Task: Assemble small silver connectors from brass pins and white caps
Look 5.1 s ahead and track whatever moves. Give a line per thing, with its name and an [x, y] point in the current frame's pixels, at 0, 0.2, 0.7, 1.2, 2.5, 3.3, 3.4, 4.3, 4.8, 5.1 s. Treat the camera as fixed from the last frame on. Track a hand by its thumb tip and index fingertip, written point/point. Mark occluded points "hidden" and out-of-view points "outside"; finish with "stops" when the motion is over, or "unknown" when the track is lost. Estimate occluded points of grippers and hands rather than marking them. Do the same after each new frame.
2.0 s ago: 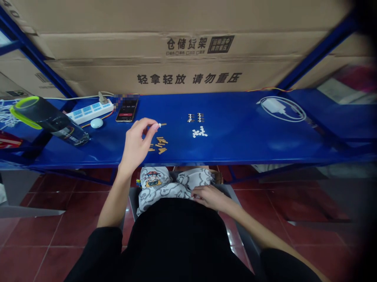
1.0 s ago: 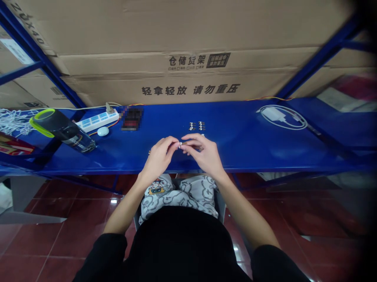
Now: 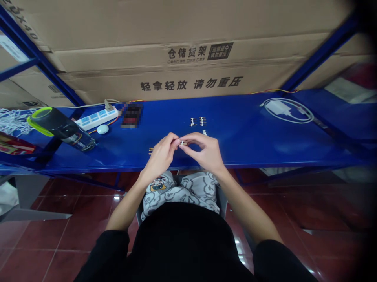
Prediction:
brass pin connector with white cap: [181, 143] [180, 140] [151, 139] hidden hidden hidden hidden hidden hidden hidden
brass pin connector with white cap: [193, 125] [193, 125] [193, 125] [193, 125] [181, 141] [178, 142] [178, 143] [179, 143] stops
left hand: [179, 141]/[179, 145] [175, 138]/[175, 143] [148, 136]/[148, 140] [150, 143]/[150, 147] [178, 141]/[177, 147] [178, 144]/[175, 151] [178, 145]/[175, 152] [177, 142]/[177, 150] stops
right hand: [182, 146]/[179, 141] [185, 144]/[184, 140] [197, 136]/[194, 137] [200, 129]/[196, 128] [186, 140]/[184, 142] [183, 143]/[179, 143] [183, 144]/[179, 144] [182, 144]/[179, 144] [184, 142]/[185, 135] [184, 139]/[185, 139]

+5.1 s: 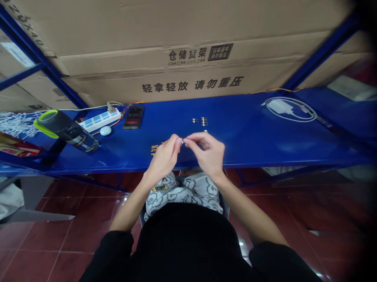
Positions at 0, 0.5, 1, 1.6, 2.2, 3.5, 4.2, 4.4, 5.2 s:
brass pin connector with white cap: [183, 141] [184, 144] [160, 133] [155, 143] hidden hidden hidden hidden hidden
brass pin connector with white cap: [194, 121] [194, 121] [194, 121] [194, 121] [195, 120] [180, 138] [185, 141] stops
left hand: [181, 140]/[180, 150] [183, 141]/[178, 153] [158, 133]/[157, 142] [151, 140]/[150, 147] [153, 139]/[152, 145] [174, 136]/[178, 139] [184, 142]/[183, 149] [182, 142]/[183, 148] [179, 141]/[181, 144]
right hand: [186, 139]/[187, 139] [183, 147]/[179, 142] [197, 137]/[196, 135] [204, 134]/[201, 137] [197, 121]/[194, 118] [183, 142]/[178, 139] [186, 146]/[182, 143] [185, 144]/[183, 141] [183, 146]/[184, 137]

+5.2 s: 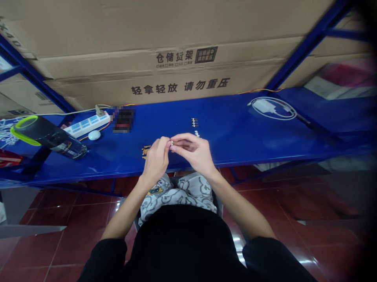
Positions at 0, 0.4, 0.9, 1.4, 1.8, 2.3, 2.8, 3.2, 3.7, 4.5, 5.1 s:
brass pin connector with white cap: [171, 142] [173, 141] [174, 141] [172, 142] [174, 143] [145, 134] [149, 144] hidden hidden hidden hidden
brass pin connector with white cap: [194, 124] [194, 124] [194, 124] [194, 124] [194, 124] [194, 124] [194, 124] [194, 124] [194, 124] [194, 124] [170, 143]
left hand: [169, 143]/[172, 146] [170, 142]/[173, 145] [170, 143]/[174, 144] [169, 143]/[172, 147] [170, 142]/[172, 146] [143, 133]/[144, 138] [146, 141]/[146, 146] [147, 142]/[145, 145] [147, 141]/[149, 142] [149, 143]/[150, 144] [169, 142]/[169, 145]
right hand: [172, 149]/[173, 140] [173, 147]/[177, 140] [173, 146]/[178, 139] [171, 148]/[173, 138] [172, 148]/[174, 140] [187, 137]/[185, 136] [191, 137]/[188, 140] [198, 132]/[195, 134] [200, 126]/[196, 124] [198, 125]/[197, 127] [180, 143]/[175, 144]

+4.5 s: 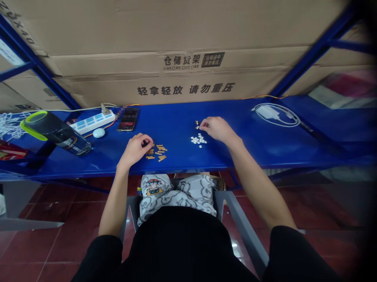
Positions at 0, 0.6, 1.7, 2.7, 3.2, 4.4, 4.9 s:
brass pin connector with white cap: [199, 127] [176, 144] [175, 144] [178, 142] [178, 142] [153, 139] hidden
left hand: [152, 144]/[153, 144] [173, 143]/[173, 146] [174, 143]/[173, 152] [173, 143]/[174, 148] [173, 143]/[174, 147] [151, 138]/[150, 141] [148, 139]/[148, 142]
right hand: [201, 127]/[200, 129] [184, 144]/[179, 145] [175, 148]/[176, 143] [177, 146]/[177, 141] [176, 147]/[177, 141] [196, 137]/[191, 137] [194, 138]/[190, 140]

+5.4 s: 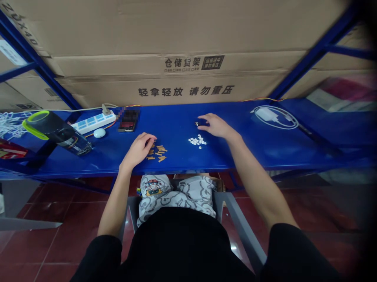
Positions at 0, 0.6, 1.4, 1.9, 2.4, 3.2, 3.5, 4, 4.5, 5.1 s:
brass pin connector with white cap: [198, 124] [198, 124] [180, 140] [178, 143] [178, 143] [179, 144] [178, 145] [179, 144] [156, 133] [164, 139]
left hand: [154, 139]/[158, 140] [152, 136]/[156, 139] [176, 143]/[177, 141] [178, 144]/[177, 149] [175, 142]/[176, 150] [176, 143]/[176, 152] [175, 144]/[175, 151] [175, 143]/[176, 149] [153, 131]/[154, 139] [165, 137]/[164, 145]
right hand: [199, 127]/[197, 119] [198, 123]/[198, 125] [185, 138]/[181, 139] [182, 145]/[180, 144] [179, 145]/[180, 142] [177, 148]/[176, 143] [176, 150]/[177, 144] [179, 147]/[179, 143] [195, 139]/[192, 139] [165, 141]/[161, 137]

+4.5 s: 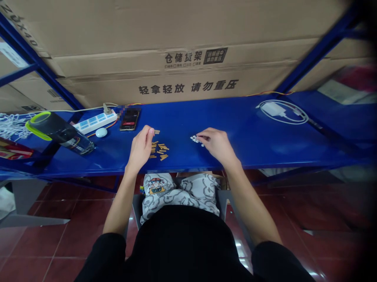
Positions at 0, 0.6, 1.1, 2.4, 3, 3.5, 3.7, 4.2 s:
brass pin connector with white cap: [157, 132] [165, 137] hidden hidden hidden hidden hidden hidden
left hand: [153, 129]/[155, 138] [166, 135]/[166, 143] [143, 130]/[146, 136] [146, 135]/[148, 138] [150, 135]/[154, 136] [159, 139]/[161, 135] [167, 145]/[166, 135] [170, 146]/[175, 143]
right hand: [197, 137]/[194, 137] [166, 139]/[162, 136] [162, 137]/[160, 139] [187, 138]/[184, 136] [195, 135]/[190, 133] [186, 145]/[180, 138] stops

